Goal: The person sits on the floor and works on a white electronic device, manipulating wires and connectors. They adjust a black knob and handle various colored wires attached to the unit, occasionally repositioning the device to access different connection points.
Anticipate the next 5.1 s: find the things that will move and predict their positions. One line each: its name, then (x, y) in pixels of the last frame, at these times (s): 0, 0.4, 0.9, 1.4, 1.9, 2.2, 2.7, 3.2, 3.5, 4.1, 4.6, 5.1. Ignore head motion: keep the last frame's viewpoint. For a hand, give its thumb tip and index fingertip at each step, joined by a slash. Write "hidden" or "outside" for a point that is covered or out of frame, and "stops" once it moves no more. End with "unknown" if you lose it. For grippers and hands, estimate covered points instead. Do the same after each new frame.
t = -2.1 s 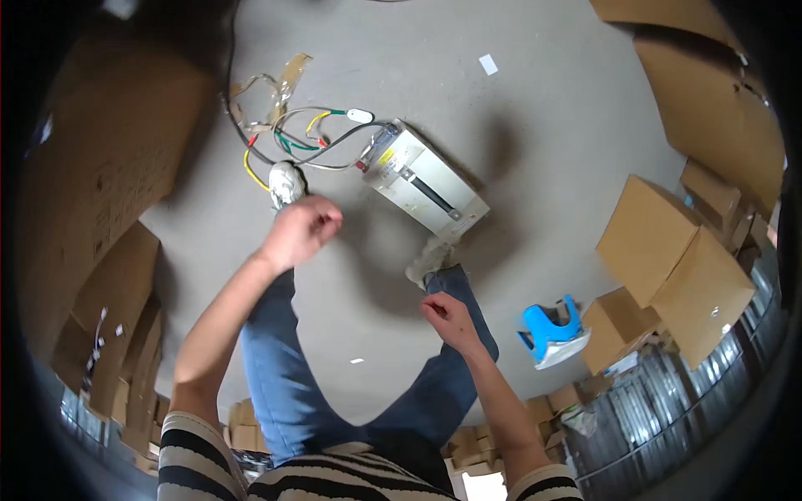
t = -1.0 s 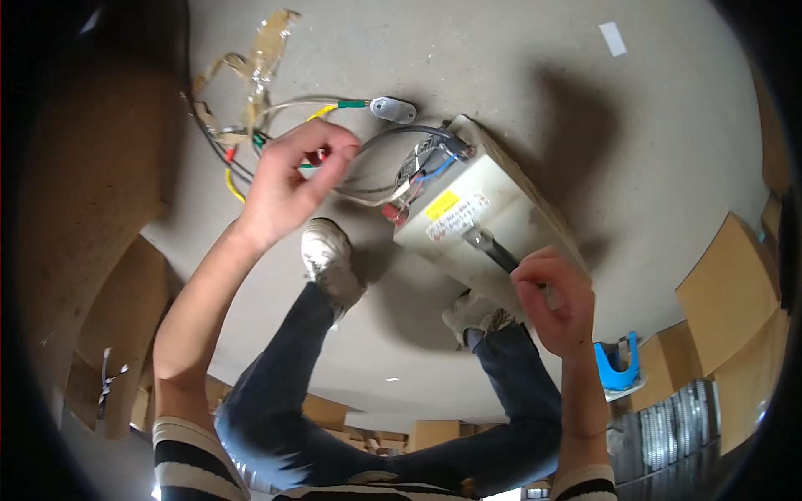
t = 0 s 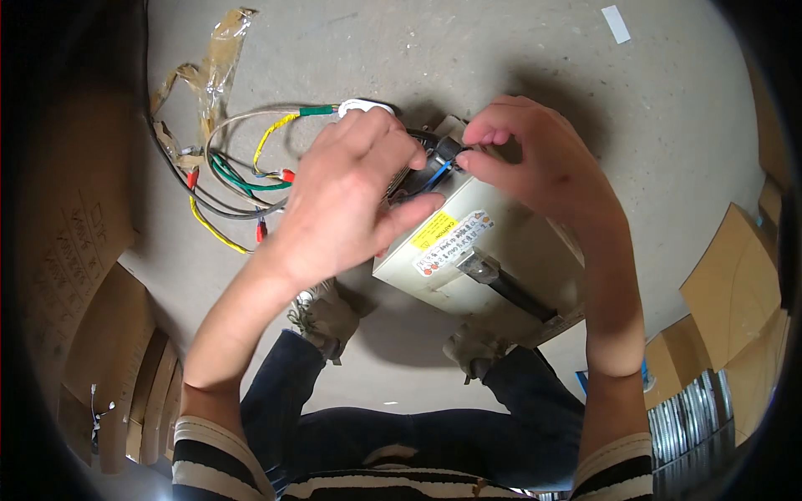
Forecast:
blue wire with bare copper end: (439, 174) (437, 174) (436, 171) (433, 172) (425, 165) (429, 166) (422, 169) (428, 171) (425, 168) (436, 169) stops
left hand: (420, 202)/(409, 164) (423, 195)/(414, 181) (419, 193)/(411, 185) (418, 196)/(412, 193) (406, 189)/(400, 185) (412, 189)/(404, 185) (406, 194)/(398, 191) (408, 200)/(402, 197) (407, 196)/(398, 193) (416, 198)/(407, 196) (420, 197)/(410, 195) (414, 201)/(407, 199)
right hand: (466, 162)/(480, 146) (472, 156)/(486, 142) (477, 149)/(489, 139) (476, 138)/(478, 139) (491, 142)/(499, 145) (504, 145)/(535, 152) (492, 145)/(524, 153) (493, 145)/(530, 160) (489, 145)/(515, 161) (486, 145)/(509, 154) (492, 166)/(488, 154) (492, 161)/(481, 151)

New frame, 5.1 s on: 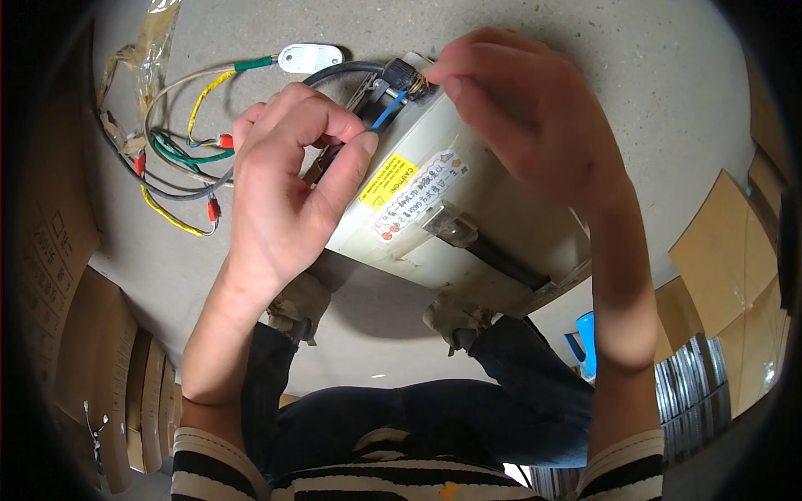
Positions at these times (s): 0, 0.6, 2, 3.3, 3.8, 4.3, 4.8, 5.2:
blue wire with bare copper end: (388, 111) (392, 114) (328, 88) (308, 128) (311, 141) (316, 146) (317, 163) (318, 168)
left hand: (360, 147)/(350, 145) (363, 148)/(351, 143) (337, 115)/(342, 100) (295, 147)/(310, 146) (306, 151)/(331, 159) (305, 165)/(298, 148) (309, 180)/(325, 193) (304, 189)/(310, 173)
right hand: (457, 90)/(442, 80) (447, 76)/(481, 94) (344, 45)/(347, 59) (363, 125)/(381, 122) (361, 124)/(369, 117) (364, 133)/(382, 143) (388, 165)/(351, 128) (376, 160)/(378, 166)

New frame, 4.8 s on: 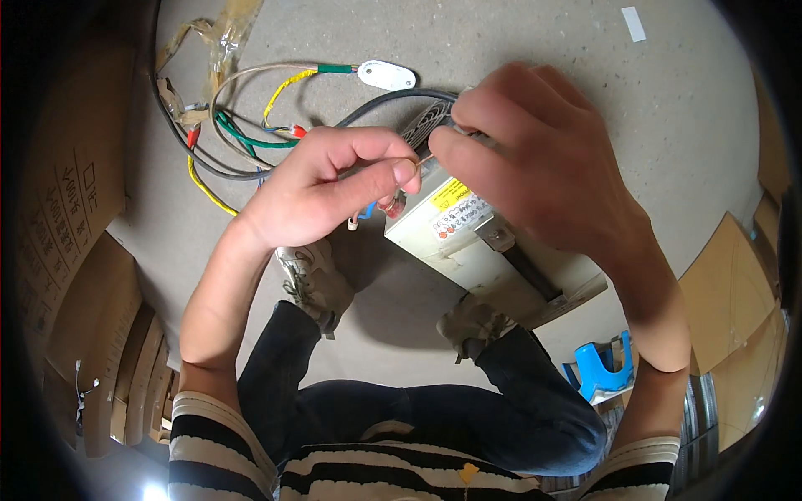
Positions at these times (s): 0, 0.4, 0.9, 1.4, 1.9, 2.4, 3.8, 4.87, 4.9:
blue wire with bare copper end: (415, 164) (414, 168) (443, 122) (453, 93) (455, 122) (460, 122) (467, 124) stops
left hand: (405, 176)/(412, 188) (400, 182)/(404, 171) (431, 136)/(431, 129) (437, 99)/(432, 100) (445, 125)/(439, 119) (445, 131)/(438, 125) (451, 133)/(446, 132) stops
right hand: (468, 175)/(451, 144) (460, 170)/(460, 175) (494, 113)/(497, 119) (491, 86)/(499, 92) (504, 98)/(514, 108) (505, 99)/(529, 104) (519, 109)/(548, 113) (499, 140)/(504, 132) (501, 139)/(505, 131)

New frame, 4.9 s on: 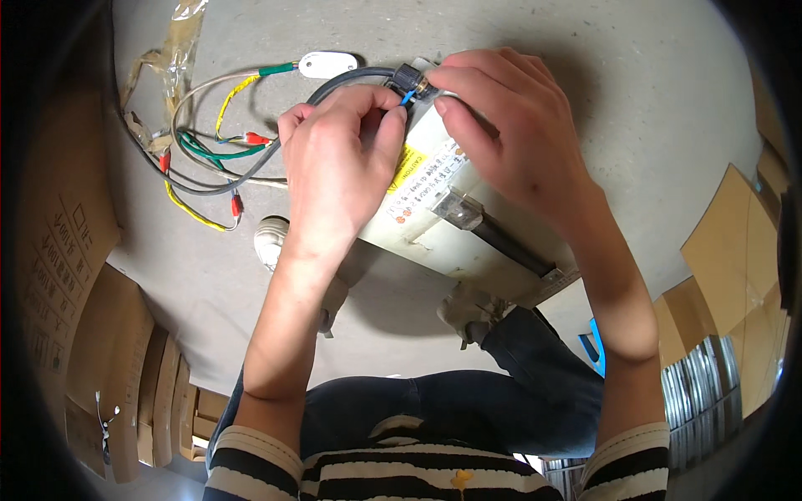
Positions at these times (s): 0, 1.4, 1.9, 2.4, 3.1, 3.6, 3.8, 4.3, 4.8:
blue wire with bare copper end: (407, 98) (406, 100) (411, 100) (406, 99) (387, 105) (387, 106) (383, 109) stops
left hand: (395, 116)/(390, 110) (399, 115)/(389, 112) (398, 102)/(397, 102) (400, 106)/(393, 107) (405, 96)/(401, 93) (406, 101)/(401, 97) (404, 103)/(399, 97) (406, 102)/(399, 100) (405, 107)/(403, 107)
right hand: (446, 105)/(450, 95) (455, 88)/(443, 78) (453, 96)/(445, 82) (455, 92)/(458, 92) (446, 100)/(438, 86) (450, 67)/(453, 72) (451, 71)/(455, 80) (454, 67)/(482, 81) (448, 93)/(469, 95)

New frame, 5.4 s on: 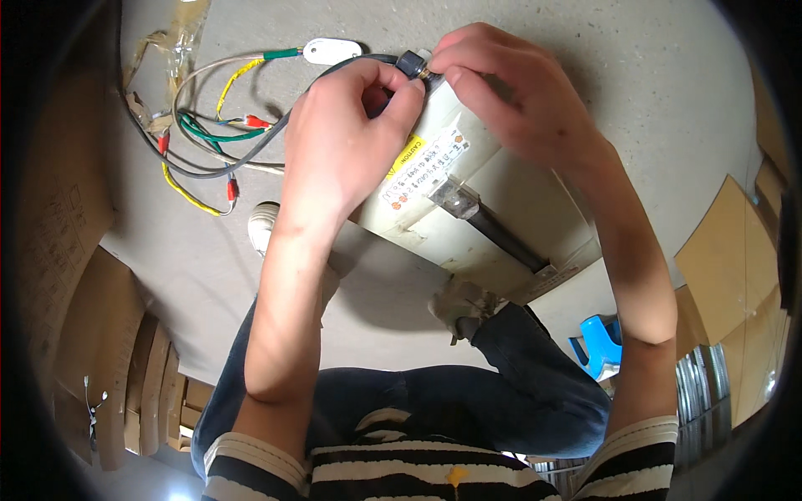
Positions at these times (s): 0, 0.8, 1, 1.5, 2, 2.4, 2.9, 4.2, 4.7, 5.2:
blue wire with bare copper end: (422, 78) (408, 73) (408, 74) (408, 77) (407, 81) (408, 87) (412, 86) (426, 79) (432, 74) (423, 75)
left hand: (412, 87)/(398, 95) (401, 69)/(394, 97) (398, 68)/(393, 94) (400, 75)/(398, 92) (397, 87)/(391, 97) (399, 95)/(392, 96) (401, 96)/(395, 94) (400, 117)/(416, 90) (400, 117)/(425, 86) (404, 126)/(417, 94)
right hand: (458, 76)/(450, 74) (427, 52)/(425, 63) (401, 52)/(403, 58) (408, 69)/(407, 78) (400, 68)/(410, 80) (403, 64)/(409, 78) (427, 56)/(431, 69) (458, 66)/(446, 66) (433, 50)/(439, 63) (416, 64)/(445, 73)

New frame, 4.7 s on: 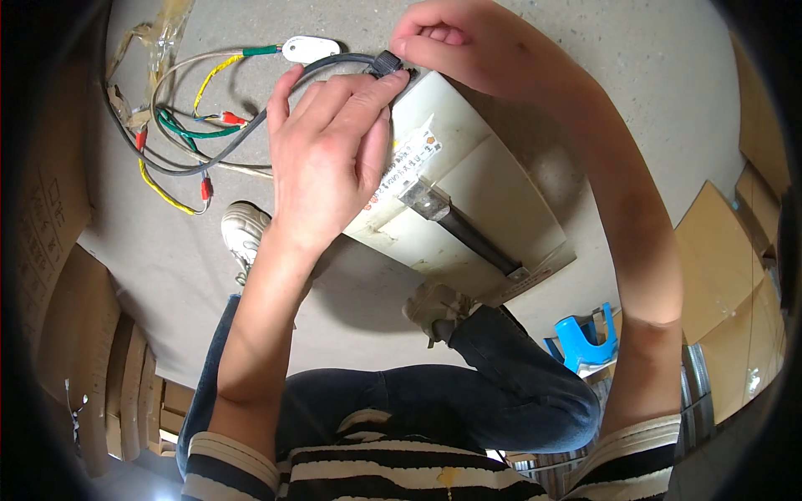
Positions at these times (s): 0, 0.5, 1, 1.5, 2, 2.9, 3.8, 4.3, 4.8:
blue wire with bare copper end: (409, 71) (398, 73) (394, 75) (389, 78) (385, 81) (399, 70) (395, 74) (379, 91) (364, 106)
left hand: (375, 114)/(400, 83) (378, 123)/(393, 91) (404, 128)/(402, 79) (386, 131)/(384, 93) (386, 127)/(385, 94) (390, 125)/(392, 89) (386, 119)/(384, 93) (385, 122)/(380, 102) (232, 232)/(232, 210)
right hand: (410, 47)/(416, 61) (392, 60)/(422, 70) (396, 64)/(400, 79) (383, 70)/(391, 79) (395, 62)/(432, 67) (397, 58)/(422, 73) (401, 62)/(437, 79) (384, 62)/(409, 55) (399, 70)/(413, 75)

